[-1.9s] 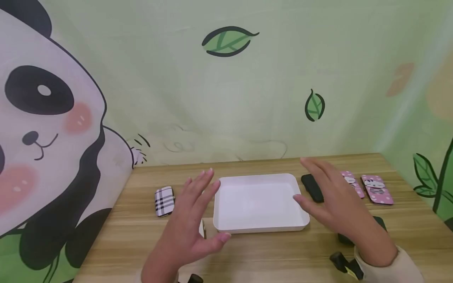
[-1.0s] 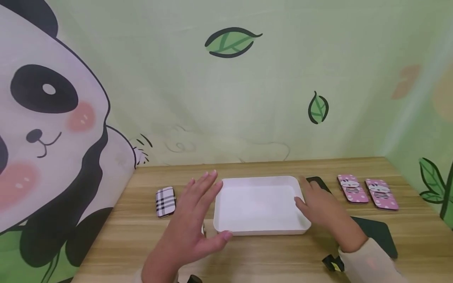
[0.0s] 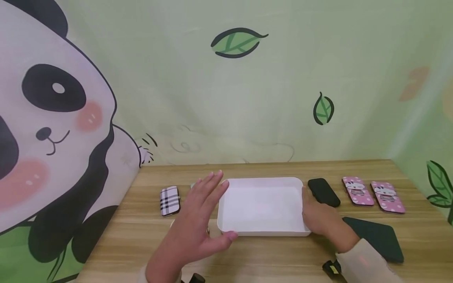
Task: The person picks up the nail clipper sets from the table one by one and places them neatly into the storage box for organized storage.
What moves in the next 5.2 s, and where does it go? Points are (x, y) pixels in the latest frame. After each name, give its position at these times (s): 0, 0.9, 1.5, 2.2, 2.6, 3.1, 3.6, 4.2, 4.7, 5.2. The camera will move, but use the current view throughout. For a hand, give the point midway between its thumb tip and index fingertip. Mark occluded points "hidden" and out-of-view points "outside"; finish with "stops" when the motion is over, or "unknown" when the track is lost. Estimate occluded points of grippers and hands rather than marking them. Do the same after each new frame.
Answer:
white and brown square nail clipper case: (196, 229) (196, 229) (196, 229) (196, 229) (196, 229) (193, 233) (193, 233) (200, 221) (216, 206) (232, 199)

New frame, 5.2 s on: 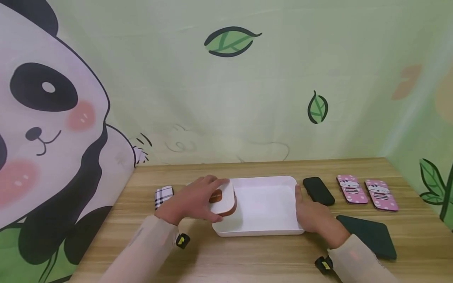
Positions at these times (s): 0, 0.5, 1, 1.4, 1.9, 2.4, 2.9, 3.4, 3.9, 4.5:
white and brown square nail clipper case: (220, 199) (234, 196) (241, 192) (239, 195) (237, 199) (237, 200) (237, 197) stops
left hand: (224, 195) (237, 193) (243, 190) (242, 193) (240, 197) (240, 198) (240, 196) (239, 196) (237, 197) (228, 189)

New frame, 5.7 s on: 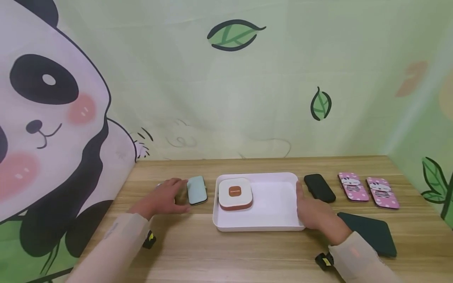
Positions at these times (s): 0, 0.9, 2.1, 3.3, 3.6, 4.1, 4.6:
plaid nail clipper case: hidden (166, 194) (169, 189) (229, 181) (246, 180) (266, 184) (275, 190)
left hand: (189, 190) (174, 192) (178, 186) (233, 178) (248, 179) (266, 183) (273, 186)

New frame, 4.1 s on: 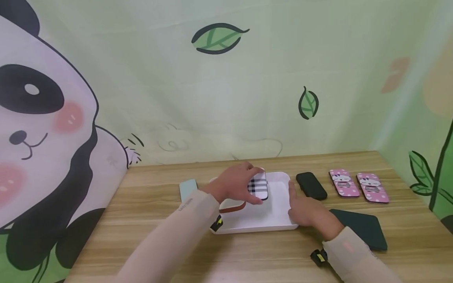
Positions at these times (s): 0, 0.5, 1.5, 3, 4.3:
plaid nail clipper case: (258, 185) (267, 190) (277, 194) stops
left hand: (257, 183) (266, 186) (274, 192) (277, 195) (271, 182)

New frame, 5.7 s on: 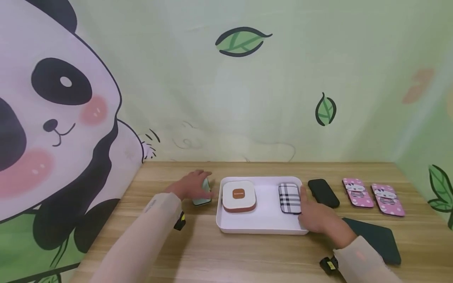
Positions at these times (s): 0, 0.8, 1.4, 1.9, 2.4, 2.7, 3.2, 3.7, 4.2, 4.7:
mint green nail clipper case: (202, 192) (203, 191) (202, 190) (207, 187) (221, 183) (230, 181) (248, 178) (264, 181) (269, 189) (269, 194)
left hand: (212, 180) (206, 188) (206, 186) (211, 184) (223, 180) (232, 177) (248, 175) (263, 177) (268, 186) (267, 192)

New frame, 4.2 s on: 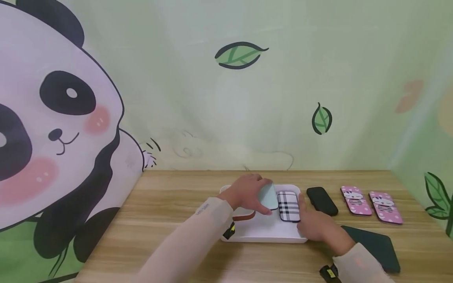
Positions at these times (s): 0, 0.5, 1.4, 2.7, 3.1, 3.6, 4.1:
mint green nail clipper case: (268, 197) (268, 202) stops
left hand: (266, 193) (266, 199) (266, 203) (266, 207) (266, 207) (268, 204) (265, 201)

